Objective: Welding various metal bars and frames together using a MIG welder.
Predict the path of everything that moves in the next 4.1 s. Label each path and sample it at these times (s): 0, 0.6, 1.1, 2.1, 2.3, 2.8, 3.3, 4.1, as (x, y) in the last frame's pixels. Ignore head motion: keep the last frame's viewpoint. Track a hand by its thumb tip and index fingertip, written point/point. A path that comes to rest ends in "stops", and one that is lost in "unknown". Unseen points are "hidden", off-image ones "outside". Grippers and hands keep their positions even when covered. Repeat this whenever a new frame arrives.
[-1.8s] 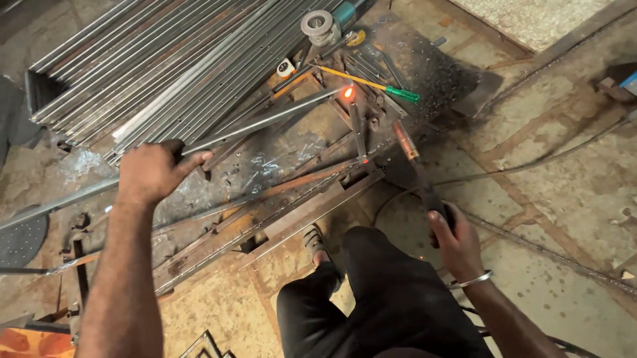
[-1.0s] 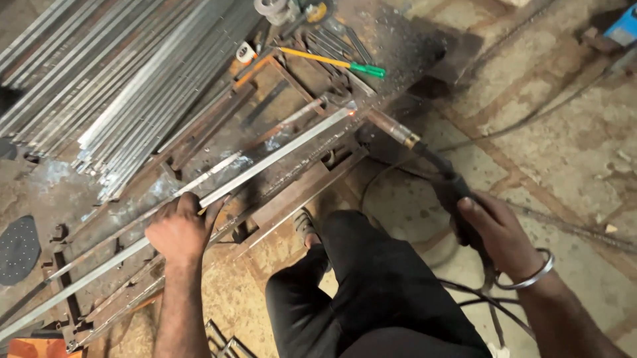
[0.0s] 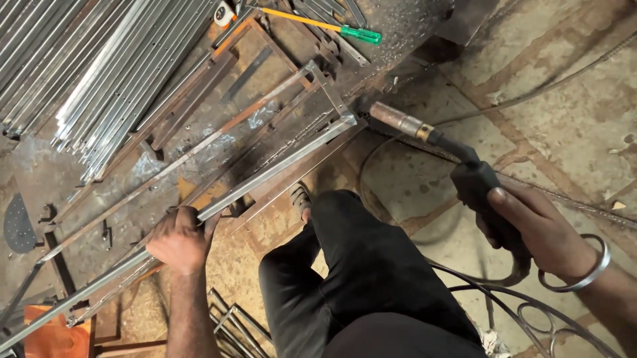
MIG welding torch: (471, 177) (463, 188) stops
right hand: (492, 192)/(469, 199) (482, 202)/(467, 218) (483, 203)/(470, 221) (479, 203)/(451, 196) (477, 201)/(455, 203) (480, 201)/(463, 211) (479, 202)/(452, 202) (477, 202)/(462, 213)

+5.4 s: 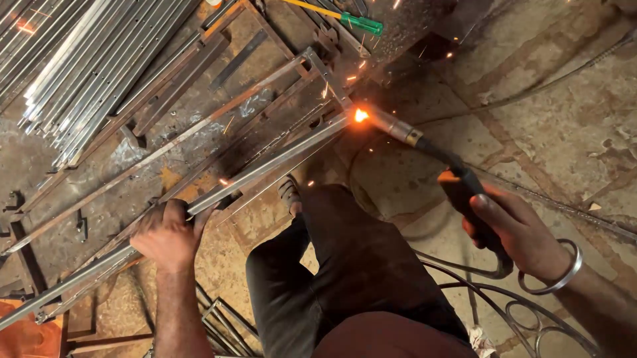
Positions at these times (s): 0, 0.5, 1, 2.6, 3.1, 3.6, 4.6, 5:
MIG welding torch: (457, 183) (455, 179) (432, 184) (450, 164) (453, 159) (343, 64) (232, 107) (224, 112)
metal tube frame with one rusty side: (207, 200) (181, 158) (146, 109) hidden hidden hidden (186, 189) (182, 191)
left hand: (211, 204)/(179, 229) (191, 170)/(156, 184) (146, 129)/(122, 145) unknown
right hand: (476, 199)/(447, 191) (468, 190)/(454, 193) (444, 193)/(450, 208) (463, 180)/(471, 195) (465, 173)/(472, 187) (351, 66)/(366, 85) (269, 108)/(234, 110) (259, 104)/(224, 126)

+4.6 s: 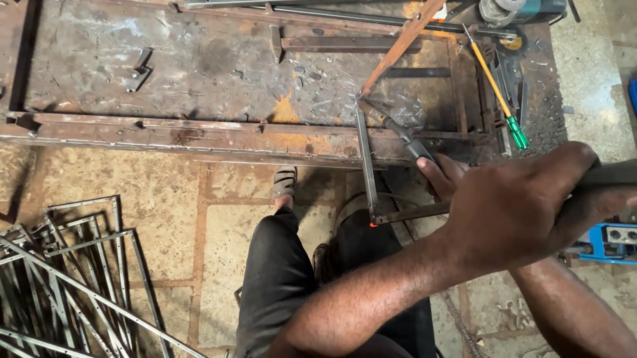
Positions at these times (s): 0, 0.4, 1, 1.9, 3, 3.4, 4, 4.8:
left hand: (622, 211)/(574, 186) (635, 207)/(578, 187) outside/(582, 190) outside/(579, 190) (635, 208)/(578, 190) (627, 206)/(578, 187) (633, 207)/(575, 188) (620, 197)/(572, 182)
right hand: (446, 185)/(432, 163) (444, 176)/(420, 167) (441, 184)/(423, 154) (444, 182)/(429, 158) (440, 187)/(428, 156) (434, 186)/(423, 155) (437, 187)/(424, 155) (433, 179)/(450, 153)

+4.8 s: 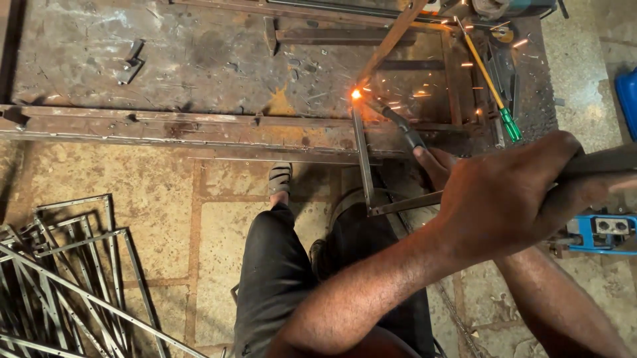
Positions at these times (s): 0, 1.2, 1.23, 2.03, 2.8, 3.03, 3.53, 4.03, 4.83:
MIG welding torch: (414, 140) (424, 216) (423, 217) (402, 139) (378, 106) (380, 104) (380, 99) (382, 99) (378, 102)
metal tube frame with one rusty side: (410, 204) hidden hidden (235, 7) (244, 2) (250, 3) (256, 5) stops
right hand: (429, 177)/(445, 152) (431, 228)/(420, 238) (430, 229)/(419, 239) (408, 151)/(407, 173) (384, 112)/(386, 142) (383, 109)/(391, 147) (385, 103)/(386, 136) (385, 103)/(391, 141) (381, 108)/(390, 146)

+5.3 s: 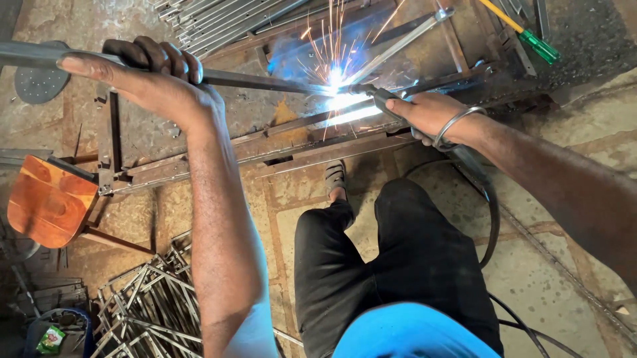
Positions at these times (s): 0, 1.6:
MIG welding torch: (384, 99) (473, 188)
metal tube frame with one rusty side: (234, 80) (156, 222)
left hand: (70, 78)/(143, 75) outside
right hand: (390, 103)/(411, 133) (482, 196)/(482, 210)

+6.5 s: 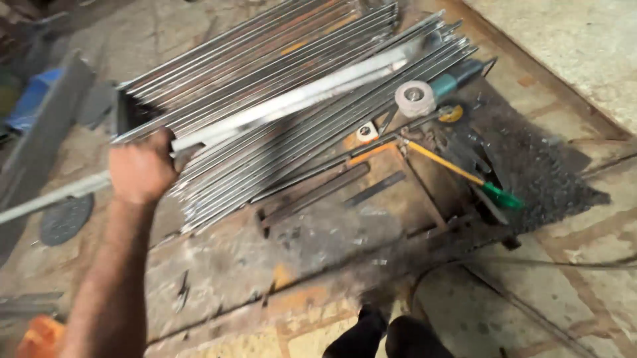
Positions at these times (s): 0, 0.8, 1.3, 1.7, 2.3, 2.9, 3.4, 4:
MIG welding torch: hidden hidden outside outside (396, 346) (385, 349) stops
shiny rectangular steel frame: (234, 124) (237, 285) (207, 271) (171, 352) stops
left hand: (200, 146)/(170, 142) (256, 263)/(234, 250) (217, 259)/(195, 245) (293, 318)/(266, 298) (352, 327)/(300, 292) (359, 334)/(326, 307) (357, 333)/(330, 314) (357, 333)/(333, 311)

